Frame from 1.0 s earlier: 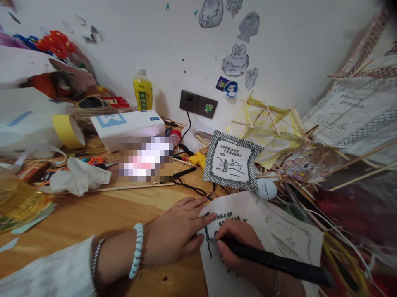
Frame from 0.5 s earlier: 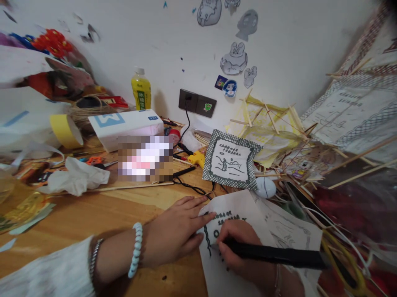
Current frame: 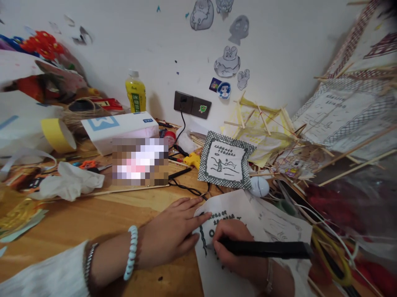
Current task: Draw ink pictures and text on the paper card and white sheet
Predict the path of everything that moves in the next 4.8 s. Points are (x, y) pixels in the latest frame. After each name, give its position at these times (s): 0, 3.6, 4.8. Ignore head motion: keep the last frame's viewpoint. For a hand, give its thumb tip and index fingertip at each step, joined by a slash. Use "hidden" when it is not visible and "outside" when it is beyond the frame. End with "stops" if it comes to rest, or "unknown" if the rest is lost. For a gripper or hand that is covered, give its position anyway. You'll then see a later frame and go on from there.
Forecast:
black marker pen: (262, 248) outside (232, 220)
white sheet with sailboat drawing: (223, 241) (214, 214) (202, 217)
left hand: (195, 236)/(212, 216) (202, 208)/(204, 205) (183, 229)/(176, 217)
right hand: (217, 242)/(217, 250) (316, 174)/(294, 162) (192, 217)/(198, 225)

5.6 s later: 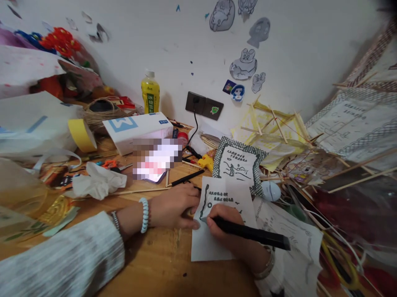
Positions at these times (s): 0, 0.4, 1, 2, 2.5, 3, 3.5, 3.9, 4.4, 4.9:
right hand: (210, 219)/(212, 228) (210, 222)/(213, 230) (211, 216)/(212, 224) (211, 223)/(213, 232) (210, 225)/(214, 235) (209, 228)/(213, 237) (208, 230)/(214, 239) (207, 235)/(214, 245) (210, 232)/(217, 242) (210, 230)/(217, 242)

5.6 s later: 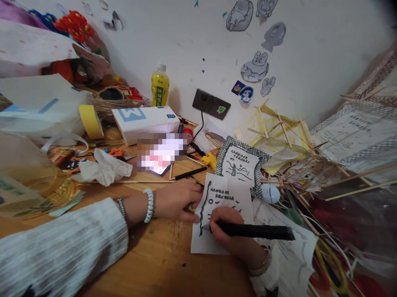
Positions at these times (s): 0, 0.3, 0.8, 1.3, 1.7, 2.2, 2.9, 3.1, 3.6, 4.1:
black marker pen: (251, 231) (251, 231) (251, 228) (253, 228) (285, 236) (267, 212) (277, 220) (276, 222) (279, 217) (250, 212)
white sheet with sailboat drawing: (223, 214) (223, 214) (223, 214) (223, 214) (223, 214) (220, 195) (237, 196) (240, 197) (234, 198) (234, 198)
left hand: (198, 223)/(193, 210) (198, 222)/(193, 210) (198, 222)/(193, 210) (199, 221)/(193, 211) (202, 198)/(196, 206) (199, 171)/(190, 180) (212, 199)/(213, 178) (205, 210)/(222, 187) (201, 213)/(219, 204) (202, 220)/(217, 206)
right hand: (212, 222)/(215, 232) (212, 222)/(214, 232) (212, 218)/(215, 227) (214, 215)/(215, 224) (251, 197)/(247, 194) (258, 189)/(261, 181) (268, 190)/(273, 182) (270, 191)/(278, 181) (241, 201)/(235, 200) (221, 208)/(219, 215)

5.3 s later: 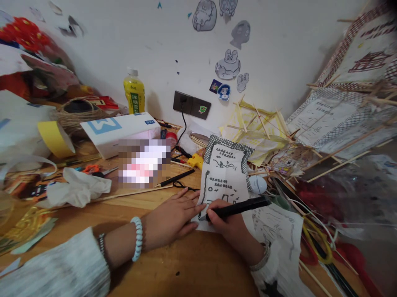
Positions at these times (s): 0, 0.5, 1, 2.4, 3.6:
black marker pen: (238, 208) (239, 207) (239, 206) (240, 205) (274, 213)
left hand: (194, 224)/(207, 208) (194, 224)/(207, 209) (195, 224)/(209, 207) (194, 224)/(207, 207) (187, 217)/(208, 195)
right hand: (209, 212)/(209, 218) (209, 211)/(209, 217) (210, 209)/(210, 216) (211, 208)/(211, 214) (256, 184)/(253, 180)

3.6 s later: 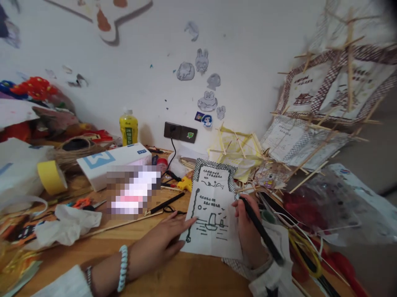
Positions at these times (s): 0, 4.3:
black marker pen: (259, 229) (199, 238)
white sheet with sailboat drawing: (212, 219) (192, 211)
right hand: (241, 202)/(239, 197) (187, 245)/(188, 223)

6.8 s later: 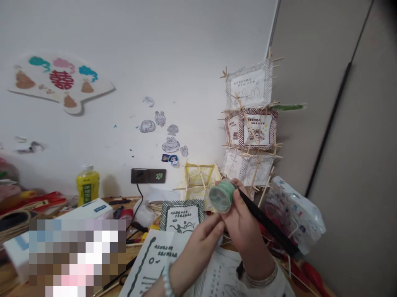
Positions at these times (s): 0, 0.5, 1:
black marker pen: (269, 224) (303, 209) (385, 239)
green thread spool: (222, 196) (257, 181) (326, 184)
left hand: (225, 222)/(230, 219) (220, 212)/(221, 223) (214, 212)/(212, 223)
right hand: (237, 188)/(233, 182) (270, 175)/(262, 174) (326, 182)/(323, 175)

